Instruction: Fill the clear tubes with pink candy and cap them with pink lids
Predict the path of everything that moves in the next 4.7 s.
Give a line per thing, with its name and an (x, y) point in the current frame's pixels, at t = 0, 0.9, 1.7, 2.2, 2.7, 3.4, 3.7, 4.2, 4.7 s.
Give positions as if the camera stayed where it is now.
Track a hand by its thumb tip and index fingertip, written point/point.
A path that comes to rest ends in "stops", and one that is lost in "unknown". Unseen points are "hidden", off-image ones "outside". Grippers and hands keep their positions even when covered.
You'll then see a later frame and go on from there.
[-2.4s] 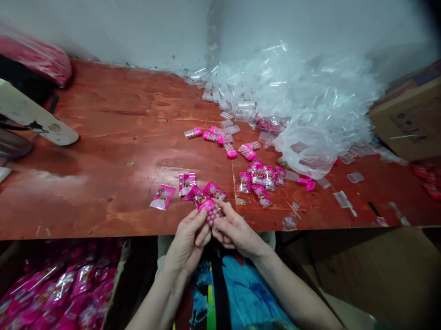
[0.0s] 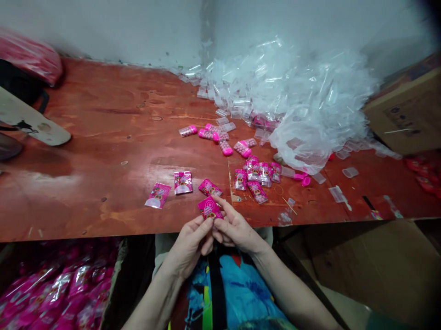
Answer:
pink printed wrapper sleeve: (209, 208) (241, 179) stops
pink printed wrapper sleeve: (158, 195) (155, 197) (152, 199) (156, 209) (174, 206) (190, 199) (183, 194) (171, 190) (185, 192)
pink-capped candy tube: (225, 148) (225, 148) (225, 148) (225, 148) (225, 148) (225, 148) (223, 148) (205, 174) (197, 203)
left hand: (214, 218)/(218, 230) (156, 203)/(156, 196) (149, 213)/(150, 208) (153, 212)/(152, 215) (174, 211)/(172, 222) (190, 200)/(190, 209) (180, 191)/(177, 203) (170, 189)/(165, 198) (180, 193)/(181, 214)
right hand: (215, 219)/(211, 198) (236, 190)/(242, 172) (156, 206)/(155, 191) (175, 195)/(174, 176) (175, 208)/(172, 195) (195, 197)/(187, 194) (229, 144)/(220, 139) (200, 182)/(199, 186) (194, 211)/(192, 201)

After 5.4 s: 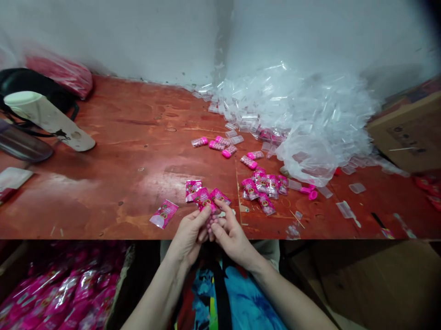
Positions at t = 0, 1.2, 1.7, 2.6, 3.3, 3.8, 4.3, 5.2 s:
pink printed wrapper sleeve: (203, 200) (237, 192) stops
pink printed wrapper sleeve: (164, 214) (172, 207) (199, 206) (204, 188) (202, 177) (215, 194) (209, 195) (216, 198)
pink-capped candy tube: (249, 162) (249, 162) (249, 162) (249, 162) (235, 161) (231, 197) (224, 213) (225, 214)
left hand: (212, 207)/(212, 222) (174, 208)/(172, 211) (202, 206)/(197, 216) (209, 186)/(207, 198) (207, 175)/(204, 183) (218, 190)/(218, 195) (210, 190)/(209, 202) (224, 206)/(227, 221)
right hand: (214, 222)/(215, 201) (187, 222)/(184, 206) (207, 205)/(204, 189) (208, 188)/(207, 177) (239, 167)/(234, 157) (231, 202)/(227, 195) (224, 216)/(225, 216) (226, 213)/(226, 196)

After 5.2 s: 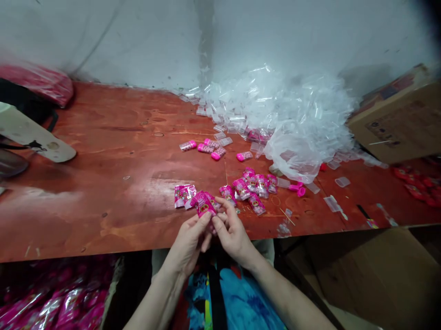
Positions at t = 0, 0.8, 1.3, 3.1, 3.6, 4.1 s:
pink printed wrapper sleeve: (188, 195) (188, 195) (188, 195) hidden hidden (231, 186)

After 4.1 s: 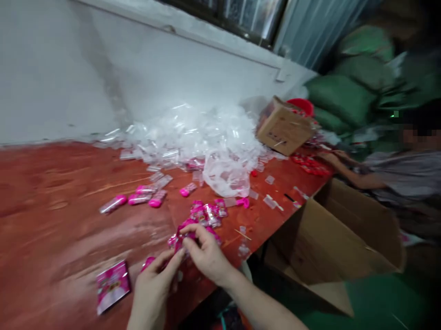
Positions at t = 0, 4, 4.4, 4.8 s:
pink printed wrapper sleeve: (177, 242) hidden (206, 275) (182, 289)
pink-capped candy tube: (188, 190) hidden (211, 271) (196, 289)

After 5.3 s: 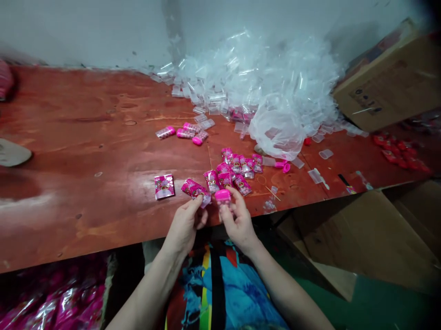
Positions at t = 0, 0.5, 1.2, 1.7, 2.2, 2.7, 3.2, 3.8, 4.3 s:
pink printed wrapper sleeve: (189, 187) (189, 187) (189, 187) (189, 187) (189, 187) (189, 187) (189, 187) (199, 187) hidden
pink printed wrapper sleeve: (201, 194) (199, 193) (195, 193) (199, 196) (194, 191) (198, 192) (207, 198) (219, 183) (216, 185)
pink-capped candy tube: (223, 202) (219, 192) (236, 187) (216, 206) (211, 206) (209, 206) (213, 206) hidden hidden
left hand: (206, 196)/(209, 209) (206, 198)/(209, 215) (190, 192)/(191, 206) (195, 192)/(199, 208) (204, 195)/(203, 213) (204, 195)/(205, 210) (206, 197)/(210, 212) (203, 189)/(198, 182) (173, 185)/(178, 180)
right hand: (223, 207)/(226, 188) (210, 200)/(220, 180) (228, 190)/(235, 178) (212, 208)/(213, 193) (209, 216)/(212, 191) (205, 215)/(207, 189) (206, 211)/(208, 188) (229, 178)/(231, 163) (194, 137)/(191, 137)

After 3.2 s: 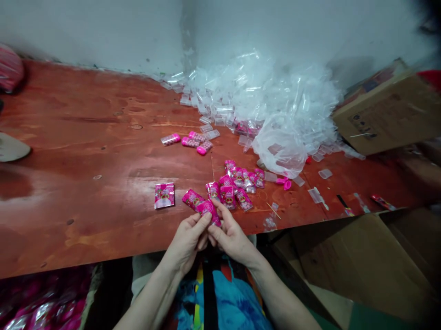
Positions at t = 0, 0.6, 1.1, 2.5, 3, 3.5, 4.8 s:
pink printed wrapper sleeve: (208, 212) (221, 197) stops
pink printed wrapper sleeve: (164, 195) (164, 195) (159, 191) (165, 212) (171, 216) (177, 214) (171, 211)
pink-capped candy tube: (204, 148) (204, 148) (197, 148) (185, 199) (182, 198) (186, 195) (185, 221)
left hand: (210, 213)/(211, 229) (205, 203)/(201, 194) (175, 197)/(180, 191) (166, 223)/(158, 207) (160, 221)/(167, 218) (170, 222)/(174, 228) (166, 209)/(169, 216)
right hand: (208, 227)/(210, 202) (232, 193)/(235, 178) (199, 148)/(196, 148) (168, 211)/(176, 197) (165, 209)/(171, 197) (174, 204)/(177, 193) (184, 221)/(185, 214)

